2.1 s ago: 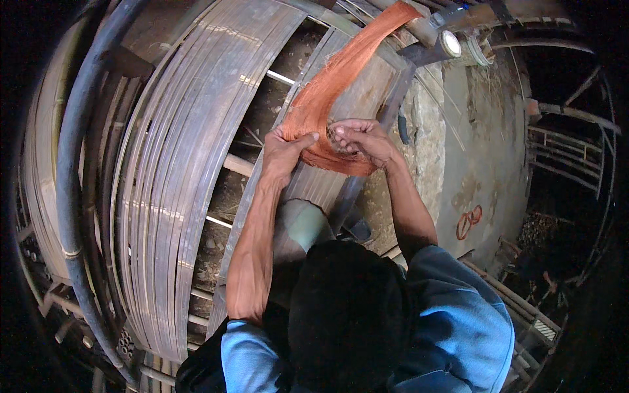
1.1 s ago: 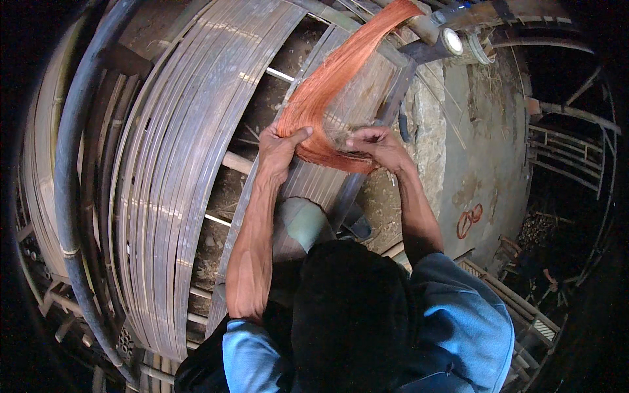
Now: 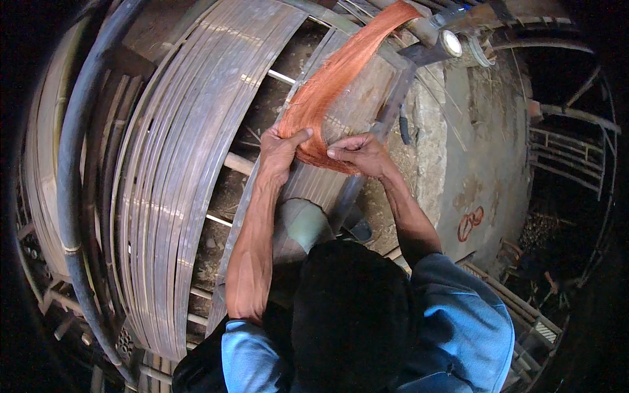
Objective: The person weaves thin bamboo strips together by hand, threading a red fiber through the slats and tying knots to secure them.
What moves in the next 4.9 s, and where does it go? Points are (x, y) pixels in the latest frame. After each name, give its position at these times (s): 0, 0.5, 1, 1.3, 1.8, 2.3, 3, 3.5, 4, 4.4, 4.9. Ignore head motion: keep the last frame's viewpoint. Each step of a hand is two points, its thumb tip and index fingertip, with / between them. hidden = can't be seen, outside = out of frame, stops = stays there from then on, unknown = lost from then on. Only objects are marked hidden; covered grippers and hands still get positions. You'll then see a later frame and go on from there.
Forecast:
bundle of orange-red fiber: (314, 98) (316, 96) (311, 93) (342, 71) (333, 66) (296, 107) (307, 122) (328, 99) (331, 76) stops
single red fiber strand: hidden hidden hidden hidden hidden hidden (85, 202) (134, 287) (202, 315) (243, 326) (240, 281)
left hand: (311, 132)/(307, 117) (310, 132)/(306, 116) (298, 129)/(291, 118) (326, 116)/(302, 113) (317, 113)/(327, 112) (225, 86)/(203, 57) (56, 241)/(60, 220) (71, 345)/(69, 333) (111, 391)/(111, 386) outside outside
right hand: (332, 154)/(332, 151) (356, 143)/(356, 140) (397, 126)/(392, 136) (352, 147)/(347, 149) (314, 167)/(314, 162) (340, 172)/(338, 169) (357, 148)/(357, 136) (392, 143)/(395, 131) (354, 113)/(362, 84) (335, 215)/(311, 194) (363, 122)/(373, 131)

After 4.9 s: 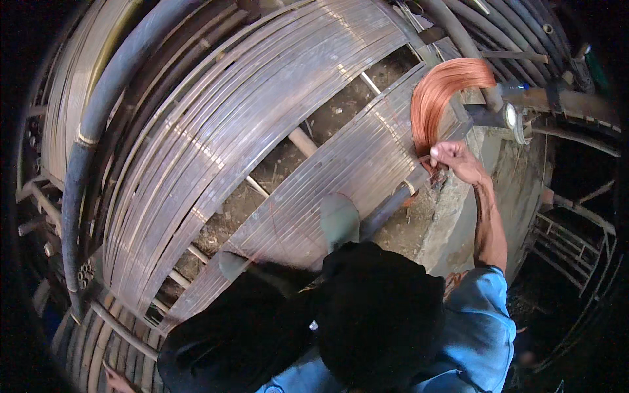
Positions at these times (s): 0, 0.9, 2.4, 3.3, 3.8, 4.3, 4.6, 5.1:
single red fiber strand: (258, 253) (281, 180) (219, 247) (294, 225) (269, 195) (260, 163) (257, 188) (261, 205)
left hand: (107, 354)/(105, 356) (252, 184)/(254, 204) (199, 271)/(174, 239) (234, 359)/(233, 361) (254, 210)/(241, 188) (242, 189)/(244, 186) (258, 192)/(258, 188) (254, 183)/(257, 178)
right hand: (431, 152)/(433, 163) (383, 140)/(382, 142) (234, 238)/(228, 235) (349, 125)/(350, 139) (265, 178)/(271, 187) (285, 146)/(286, 142) (257, 181)/(256, 181) (261, 209)/(267, 205)

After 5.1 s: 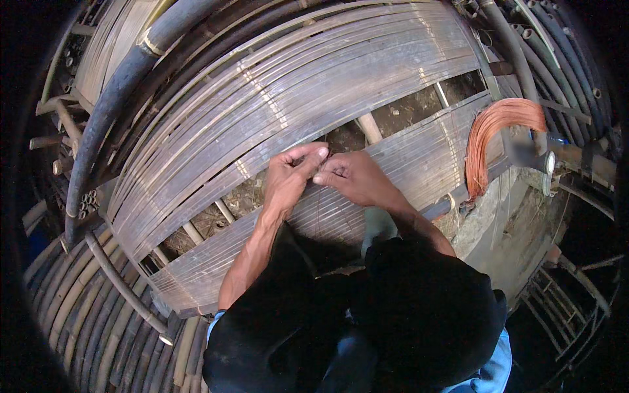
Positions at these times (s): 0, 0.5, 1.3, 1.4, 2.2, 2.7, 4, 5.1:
single red fiber strand: (319, 175) (323, 160) (322, 167) (322, 168) (238, 191) (289, 183) (297, 123) (300, 147)
left hand: (320, 150)/(322, 147) (312, 149)/(319, 149) (322, 154)/(330, 155) (321, 154)/(329, 156) (148, 209)/(150, 203) (253, 159)/(260, 157) (291, 121)/(296, 119) (297, 150)/(300, 154)
right hand: (318, 179)/(324, 177) (344, 152)/(340, 155) (323, 176)/(324, 179) (323, 176)/(324, 179) (325, 191)/(321, 186) (312, 183)/(312, 183) (302, 129)/(300, 128) (310, 146)/(300, 134)

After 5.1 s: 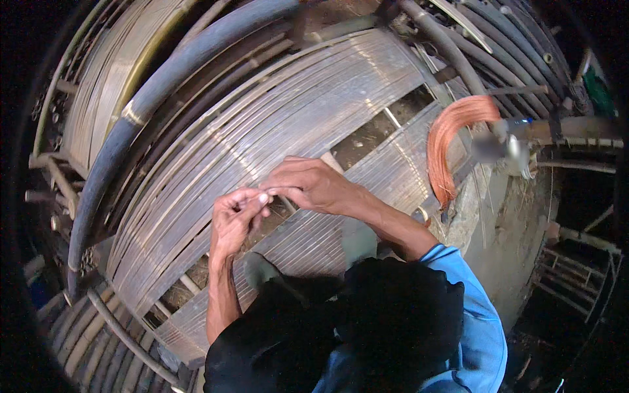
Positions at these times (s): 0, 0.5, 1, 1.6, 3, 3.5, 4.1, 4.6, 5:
single red fiber strand: (267, 194) (275, 184) (276, 195) (278, 195) (274, 201) (268, 240) (269, 202) (281, 197) (282, 196)
left hand: (265, 196)/(269, 199) (265, 187)/(262, 186) (270, 194)/(273, 188) (273, 194)/(262, 176) (265, 203)/(272, 213) (240, 267)/(252, 282) (269, 205)/(271, 193) (276, 196)/(277, 193) (278, 198)/(277, 188)
right hand: (275, 192)/(265, 183) (283, 180)/(277, 187) (281, 197)/(279, 193) (281, 196)/(277, 188) (282, 195)/(278, 193) (274, 241)/(273, 234) (274, 198)/(278, 192) (287, 196)/(296, 184) (288, 197)/(295, 189)

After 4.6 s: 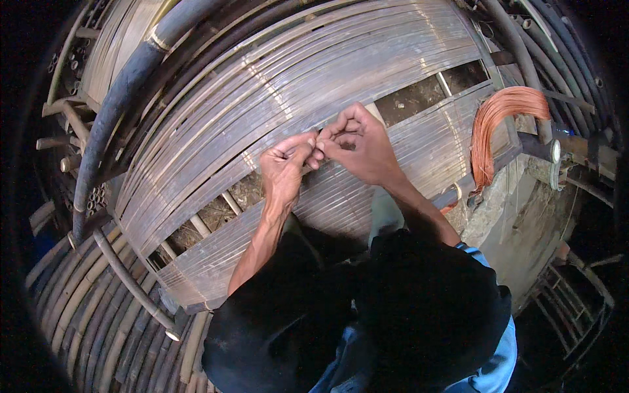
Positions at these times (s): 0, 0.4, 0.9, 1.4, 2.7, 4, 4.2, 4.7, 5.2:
bundle of orange-red fiber: (488, 115) (488, 115) (488, 115) (488, 115) (488, 115) (505, 120) (521, 128) stops
single red fiber strand: (317, 140) (318, 140) (318, 137) (311, 139) (304, 153) hidden hidden (346, 121) (379, 112)
left hand: (312, 139)/(312, 136) (314, 142)/(314, 131) (315, 143)/(306, 127) (305, 141)/(297, 127) (252, 129)/(270, 164) (372, 281)/(395, 251) (427, 320)/(443, 288) (347, 135)/(359, 113) (378, 114)/(378, 101)
right hand: (325, 140)/(338, 128) (326, 142)/(335, 135) (324, 142)/(323, 135) (320, 146)/(319, 137) (320, 157)/(315, 156) (473, 119)/(481, 110) (457, 93)/(463, 85) (459, 136)/(470, 127) (470, 143)/(472, 146)

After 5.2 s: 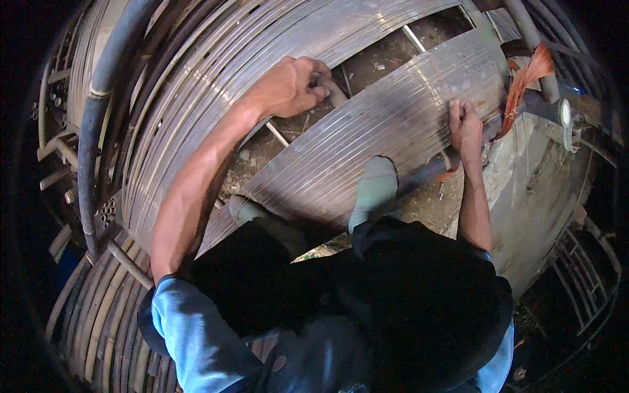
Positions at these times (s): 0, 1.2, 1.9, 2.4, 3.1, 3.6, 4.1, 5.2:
single red fiber strand: (324, 88) (399, 63) (444, 68) (444, 72) (387, 86) (267, 197) (127, 299) (223, 169)
left hand: (321, 92)/(323, 76) (391, 55)/(383, 56) (432, 61)/(433, 39) (485, 171)/(498, 153) (326, 87)/(322, 78) (272, 204)/(258, 198) (108, 326)/(113, 313) (222, 165)/(227, 143)
right hand: (455, 102)/(458, 106) (422, 39)/(414, 33) (453, 75)/(451, 82) (440, 73)/(437, 93) (468, 79)/(459, 88) (402, 92)/(401, 82) (293, 131)/(295, 126) (335, 95)/(327, 105)

